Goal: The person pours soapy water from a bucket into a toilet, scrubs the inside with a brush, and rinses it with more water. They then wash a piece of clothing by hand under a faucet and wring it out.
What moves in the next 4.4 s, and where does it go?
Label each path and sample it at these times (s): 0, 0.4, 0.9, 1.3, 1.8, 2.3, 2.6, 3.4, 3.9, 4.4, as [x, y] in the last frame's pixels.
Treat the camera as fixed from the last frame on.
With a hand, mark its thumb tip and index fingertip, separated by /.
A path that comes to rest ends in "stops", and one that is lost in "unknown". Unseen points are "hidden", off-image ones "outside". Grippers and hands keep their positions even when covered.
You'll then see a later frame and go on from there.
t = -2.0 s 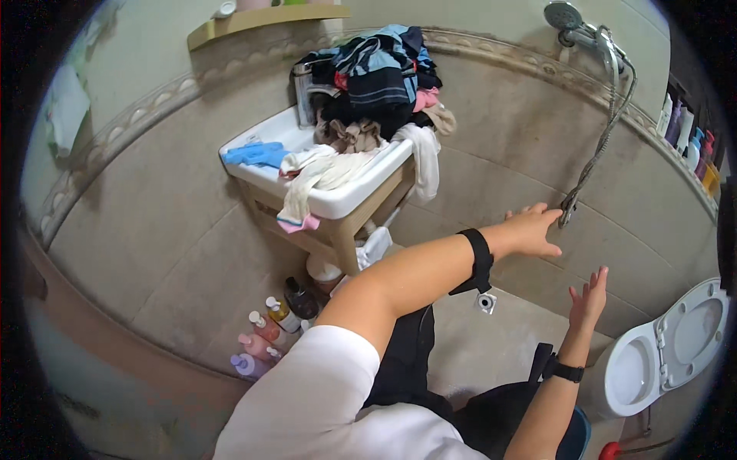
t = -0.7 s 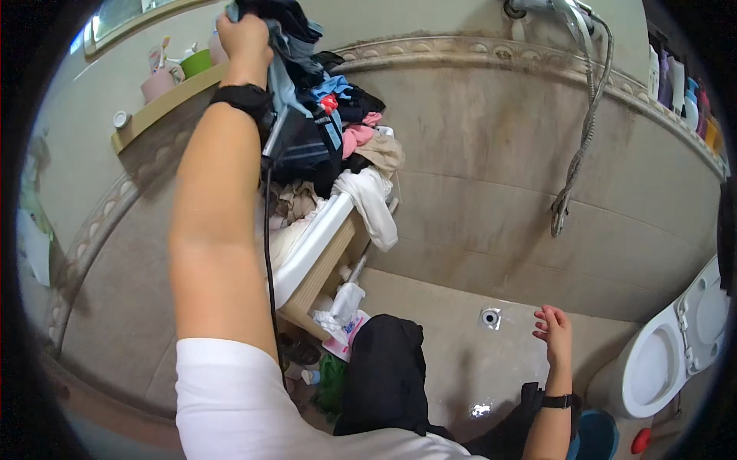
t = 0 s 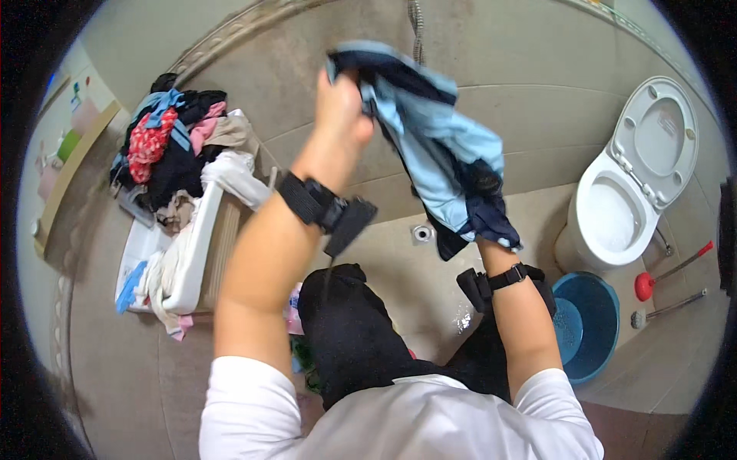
navy and light blue striped garment: [435, 144] [469, 189] [456, 169] [460, 166] [457, 166] [458, 165] [454, 166] [456, 166] [467, 175] [463, 194]
left hand: [357, 58]/[354, 49] [436, 196]/[415, 166] [447, 155]/[452, 154] [445, 151]/[456, 148] [444, 149]/[455, 147] [446, 149]/[457, 149] [444, 152]/[457, 157] [436, 134]/[448, 141] [449, 142]/[461, 145] [446, 155]/[455, 154]
right hand: [456, 182]/[463, 155] [458, 191]/[457, 188] [454, 119]/[462, 124] [441, 96]/[444, 91] [447, 96]/[446, 91] [448, 95]/[448, 90] [449, 147]/[454, 139] [447, 130]/[441, 133] [449, 132]/[456, 139] [436, 150]/[445, 157]

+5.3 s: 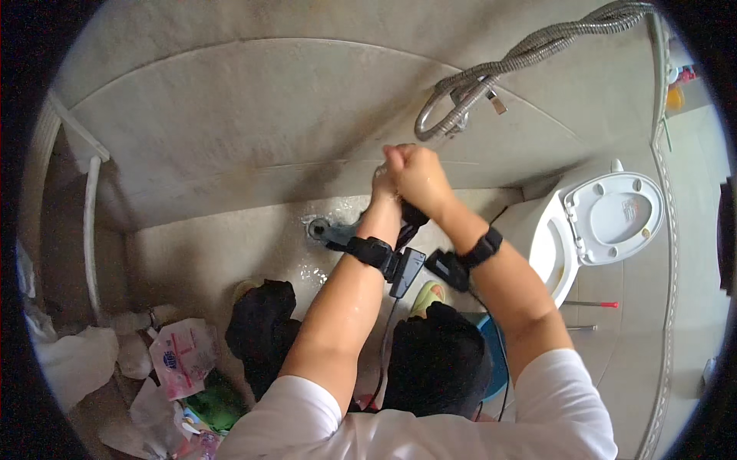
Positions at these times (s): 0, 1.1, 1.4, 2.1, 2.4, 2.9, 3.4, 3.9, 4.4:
navy and light blue striped garment: [411, 216] [436, 182] [421, 181] [430, 183] [438, 185] [415, 220] [436, 184] [424, 214] [403, 205]
left hand: [401, 154]/[418, 155] [411, 126]/[422, 119] [408, 134]/[424, 139] [419, 141]/[441, 142] [436, 147]/[434, 144] [412, 146]/[429, 156] [412, 127]/[425, 137] [418, 148]/[433, 155] [395, 142]/[410, 157]
right hand: [390, 152]/[394, 160] [470, 171]/[466, 168] [435, 219]/[438, 211] [455, 161]/[448, 162] [460, 148]/[457, 145] [406, 151]/[410, 161] [444, 150]/[441, 153] [415, 142]/[417, 157] [408, 152]/[411, 161]

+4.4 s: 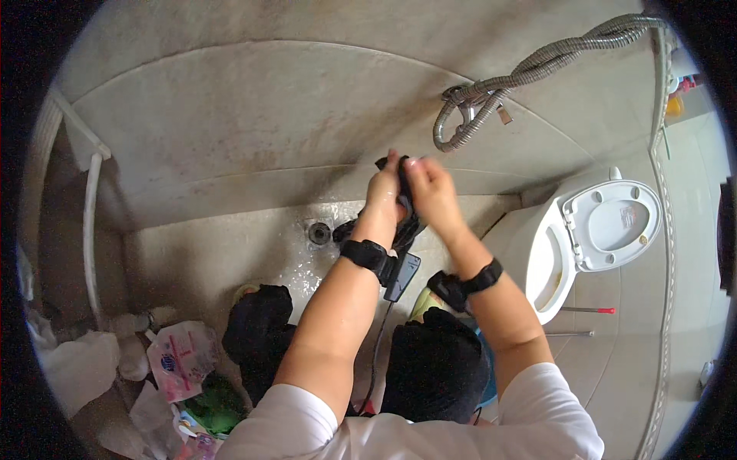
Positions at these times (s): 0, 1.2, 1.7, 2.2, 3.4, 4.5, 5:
navy and light blue striped garment: [404, 213] [411, 233] [441, 196] [432, 193] [434, 209] [407, 219] [403, 203]
left hand: [397, 149]/[411, 164] [405, 162]/[419, 168] [436, 144]/[431, 143] [424, 156]/[435, 159] [428, 162]/[435, 169] [407, 161]/[419, 169] [401, 160]/[410, 166]
right hand: [410, 160]/[412, 169] [400, 159]/[406, 174] [455, 163]/[446, 160] [453, 158]/[459, 156] [430, 149]/[430, 154] [411, 167]/[411, 166] [396, 190]/[401, 174]

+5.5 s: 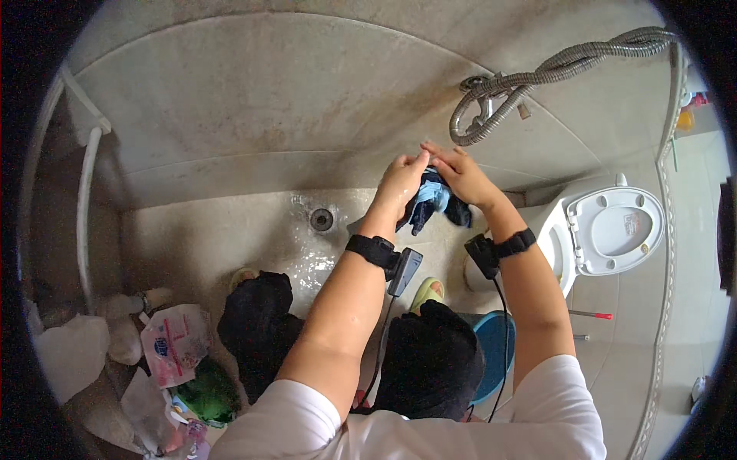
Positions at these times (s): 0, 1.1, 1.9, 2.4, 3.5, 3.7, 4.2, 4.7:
navy and light blue striped garment: [433, 198] [431, 198] [436, 200] [416, 195] [405, 197] [445, 192] [439, 197] [387, 185]
left hand: [425, 151]/[425, 164] [423, 156]/[427, 159] [425, 161]/[430, 165] [434, 144]/[414, 143] [397, 149]/[412, 160] [436, 155]/[438, 158] [417, 150]/[426, 159] [394, 151]/[405, 155]
right hand: [427, 167]/[430, 149] [429, 146]/[431, 151] [432, 146]/[430, 148] [443, 174]/[419, 175] [400, 157]/[406, 153] [441, 152]/[439, 152] [417, 151]/[423, 154] [385, 176]/[394, 170]

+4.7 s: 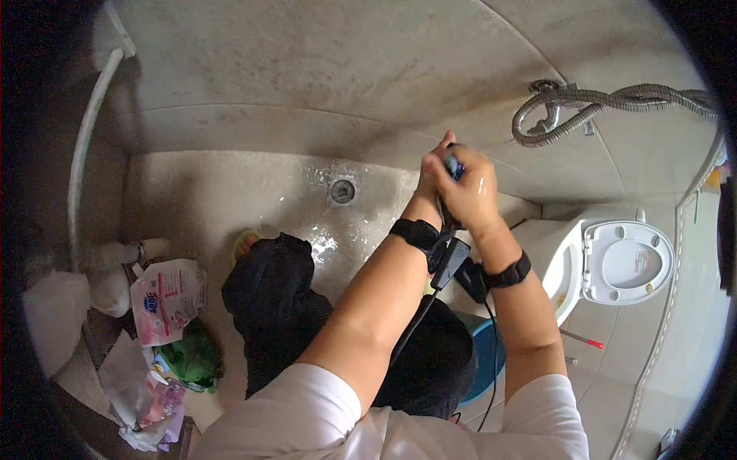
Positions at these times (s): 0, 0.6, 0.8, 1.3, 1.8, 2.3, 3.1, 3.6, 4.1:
navy and light blue striped garment: [451, 175] [488, 204] [487, 197] [502, 183] [481, 199] [471, 174] [503, 171] [488, 173] [452, 170]
chrome faucet lever handle: [588, 128] [588, 128] [588, 128] [588, 128] [588, 128] [588, 128] [588, 128] [588, 128] [604, 137]
left hand: [463, 144]/[471, 151] [512, 141]/[497, 145] [521, 145]/[504, 144] [491, 134]/[498, 147] [486, 145]/[494, 153] [466, 136]/[482, 142] [497, 158]/[464, 135] [494, 174]/[491, 152] [504, 168]/[503, 146]
right hand: [458, 165]/[467, 162] [495, 180]/[494, 182] [498, 181]/[498, 185] [543, 158]/[541, 155] [490, 142]/[498, 148] [460, 155]/[467, 152] [535, 146]/[526, 141] [542, 171]/[547, 160] [598, 138]/[599, 125]

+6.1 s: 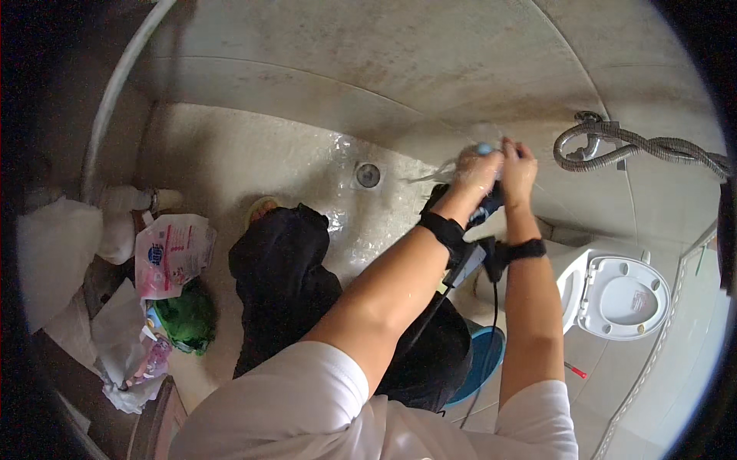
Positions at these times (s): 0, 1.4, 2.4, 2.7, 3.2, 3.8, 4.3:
navy and light blue striped garment: [481, 193] [482, 188] [476, 152] [490, 177] [468, 153] [483, 162] [498, 190]
left hand: [496, 155]/[484, 159] [484, 145]/[487, 155] [442, 131]/[457, 130] [483, 156]/[477, 147] [467, 142]/[471, 144] [469, 163]/[453, 126] [496, 179]/[497, 140]
right hand: [486, 138]/[489, 145] [494, 134]/[495, 142] [441, 154]/[450, 141] [501, 150]/[500, 154] [462, 159]/[466, 154] [514, 159]/[519, 159] [521, 164]/[519, 154]

